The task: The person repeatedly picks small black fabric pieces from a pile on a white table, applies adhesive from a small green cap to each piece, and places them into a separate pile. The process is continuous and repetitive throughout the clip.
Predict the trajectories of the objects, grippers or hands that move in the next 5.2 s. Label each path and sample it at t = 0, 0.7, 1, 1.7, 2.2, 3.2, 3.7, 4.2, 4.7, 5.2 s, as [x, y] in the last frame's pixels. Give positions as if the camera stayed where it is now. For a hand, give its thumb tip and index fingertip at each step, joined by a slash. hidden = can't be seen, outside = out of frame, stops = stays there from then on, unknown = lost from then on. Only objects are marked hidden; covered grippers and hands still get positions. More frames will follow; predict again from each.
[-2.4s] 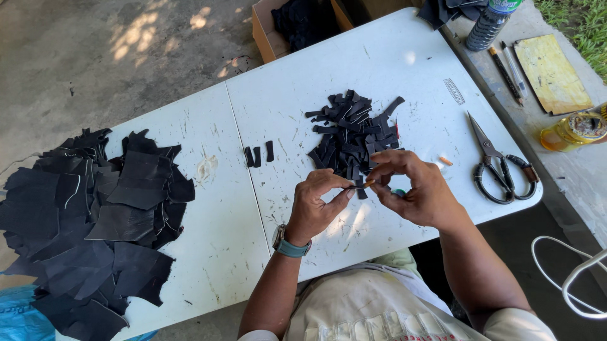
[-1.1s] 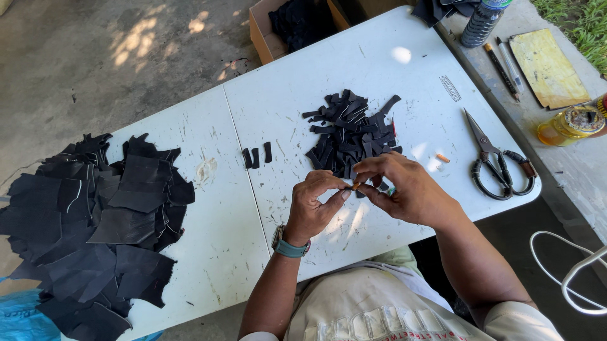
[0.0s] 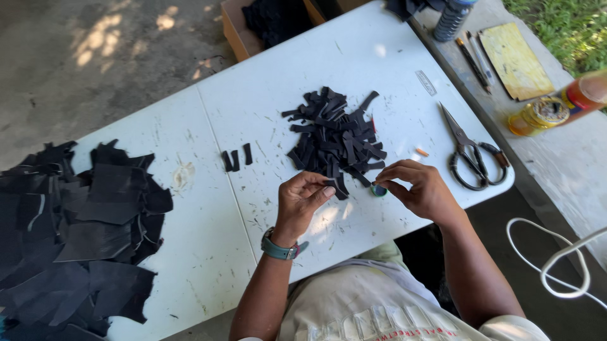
small black fabric strip: [338, 189] [320, 187] [312, 184] [287, 171] [274, 177] [244, 184] [241, 189] stops
small orange glue applicator: [375, 184] [321, 172] [316, 178] [317, 182] [314, 186] [417, 155] [373, 88] [325, 104] [366, 114] [374, 121]
pile of small black fabric strips: [333, 135] [333, 135] [333, 135] [333, 135] [333, 135] [333, 135] [327, 129] [302, 128] [298, 135] [298, 135]
left hand: [332, 191]/[328, 181] [311, 187]/[300, 169] [304, 185]/[293, 169] [280, 172]/[272, 161] [266, 180]/[252, 170] [254, 180]/[240, 171] [377, 165]/[368, 135] [347, 161]/[334, 134] [389, 213]/[387, 173] [385, 201]/[384, 175]
right hand: [386, 186]/[381, 181] [325, 177]/[344, 163] [319, 181]/[334, 166] [322, 184]/[338, 170] [321, 189]/[334, 176] [426, 151]/[441, 143] [379, 88]/[389, 76] [331, 100]/[337, 86] [371, 110]/[380, 94] [379, 118]/[388, 102]

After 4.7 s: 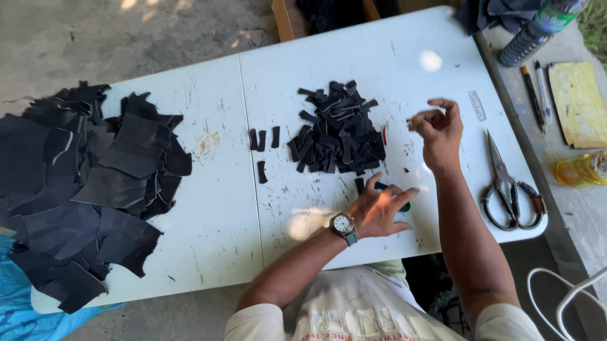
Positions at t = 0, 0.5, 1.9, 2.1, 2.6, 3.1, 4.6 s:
small orange glue applicator: [410, 122] [416, 132] [353, 180] [374, 161] [343, 144] [345, 180] [319, 176]
small green cap: [404, 206] [398, 207] [333, 211] [332, 209] [332, 202] [331, 209] [331, 209]
left hand: [408, 231]/[417, 189] [406, 217]/[412, 191] [347, 215]/[338, 193] [347, 212]/[336, 190] [349, 209]/[336, 183] [294, 149]/[281, 139] [308, 181]/[307, 175]
right hand: [417, 119]/[431, 104] [423, 130]/[438, 115] [360, 175]/[360, 160] [381, 159]/[384, 143] [350, 142]/[352, 129] [353, 181]/[348, 178] [324, 182]/[328, 165]

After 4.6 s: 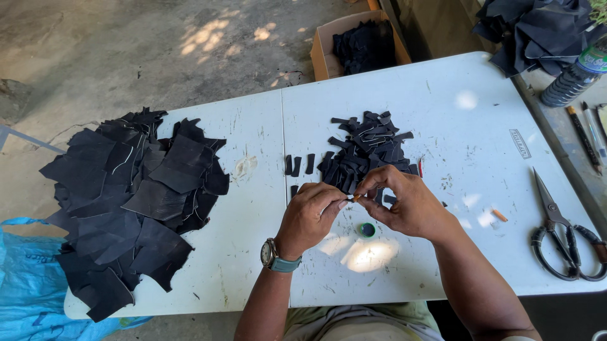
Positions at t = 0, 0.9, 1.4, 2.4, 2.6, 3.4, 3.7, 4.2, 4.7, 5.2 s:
small black fabric strip: [347, 198] [347, 193] [350, 200] [340, 196] [337, 190] [339, 205] stops
small orange glue applicator: [357, 197] [374, 189] [358, 181] [358, 211] [365, 230] [360, 204] [361, 204] [354, 199] [356, 200] [371, 220]
left hand: [345, 202]/[344, 196] [342, 194]/[337, 182] [342, 198]/[332, 180] [332, 195]/[323, 179] [331, 192]/[320, 174] [339, 208]/[321, 183] [337, 206]/[320, 185] [338, 208]/[320, 186] [343, 211]/[332, 188] [339, 207]/[337, 202]
right hand: [361, 203]/[368, 186] [380, 194]/[378, 188] [362, 186]/[384, 172] [360, 215]/[377, 199] [369, 235]/[381, 217] [363, 208]/[378, 188] [363, 208]/[378, 191] [359, 206]/[371, 191] [358, 206]/[368, 191] [375, 221]/[375, 219]

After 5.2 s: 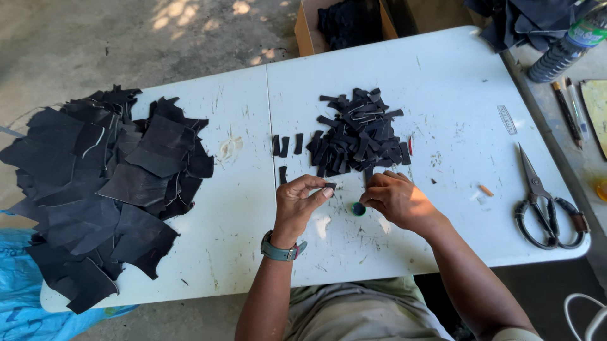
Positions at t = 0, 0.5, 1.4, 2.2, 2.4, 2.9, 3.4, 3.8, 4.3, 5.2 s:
small black fabric strip: [328, 188] [330, 189] [334, 189] [328, 172] [331, 177] [328, 177] [330, 177] [326, 178] [263, 165] [267, 144]
small orange glue applicator: [361, 204] [361, 206] [349, 196] [349, 186] [351, 180] [349, 179] [347, 180] [349, 185] [374, 178] [377, 177]
left hand: [329, 192]/[327, 186] [327, 191]/[324, 184] [329, 187]/[318, 168] [323, 174]/[315, 162] [324, 176]/[317, 166] [330, 181]/[325, 164] [329, 180]/[325, 166] [327, 179]/[321, 163] [271, 169]/[258, 151] [311, 165]/[320, 143]
right hand: [365, 205]/[365, 202] [365, 209]/[363, 204] [350, 200]/[370, 189] [353, 193]/[374, 185] [357, 186]/[378, 178] [352, 184]/[372, 177] [348, 186]/[371, 179] [350, 189]/[373, 182] [377, 183]/[397, 170] [382, 182]/[397, 170]

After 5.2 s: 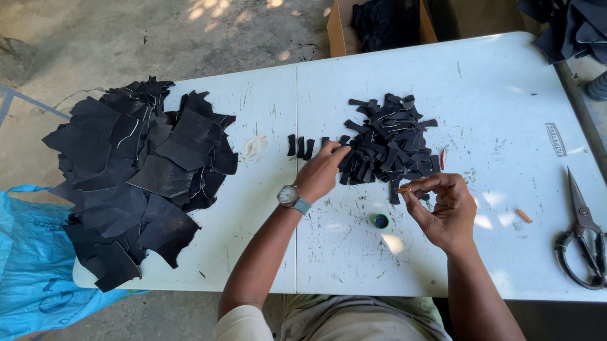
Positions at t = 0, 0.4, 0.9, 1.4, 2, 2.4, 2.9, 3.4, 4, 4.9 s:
small black fabric strip: hidden [337, 151] [344, 157] [336, 161] [324, 167] [342, 181] [354, 193] stops
small orange glue applicator: [403, 189] [410, 188] [401, 195] [401, 197] [377, 216] [386, 208] [370, 193] [380, 190] [366, 190] [356, 229]
left hand: [333, 168]/[345, 146] [364, 160]/[378, 135] [332, 153]/[342, 145] [353, 162]/[360, 151] [325, 166]/[323, 155] [343, 182]/[340, 174] [359, 195]/[352, 183] [348, 188]/[336, 175] [347, 186]/[336, 175] [343, 191]/[331, 170]
right hand: [408, 195]/[426, 184] [413, 194]/[429, 182] [407, 200]/[407, 193] [403, 202]/[404, 193] [380, 219]/[380, 216] [394, 211]/[393, 206] [374, 197]/[384, 185] [385, 197]/[397, 182] [366, 195]/[385, 182] [359, 234]/[357, 229]

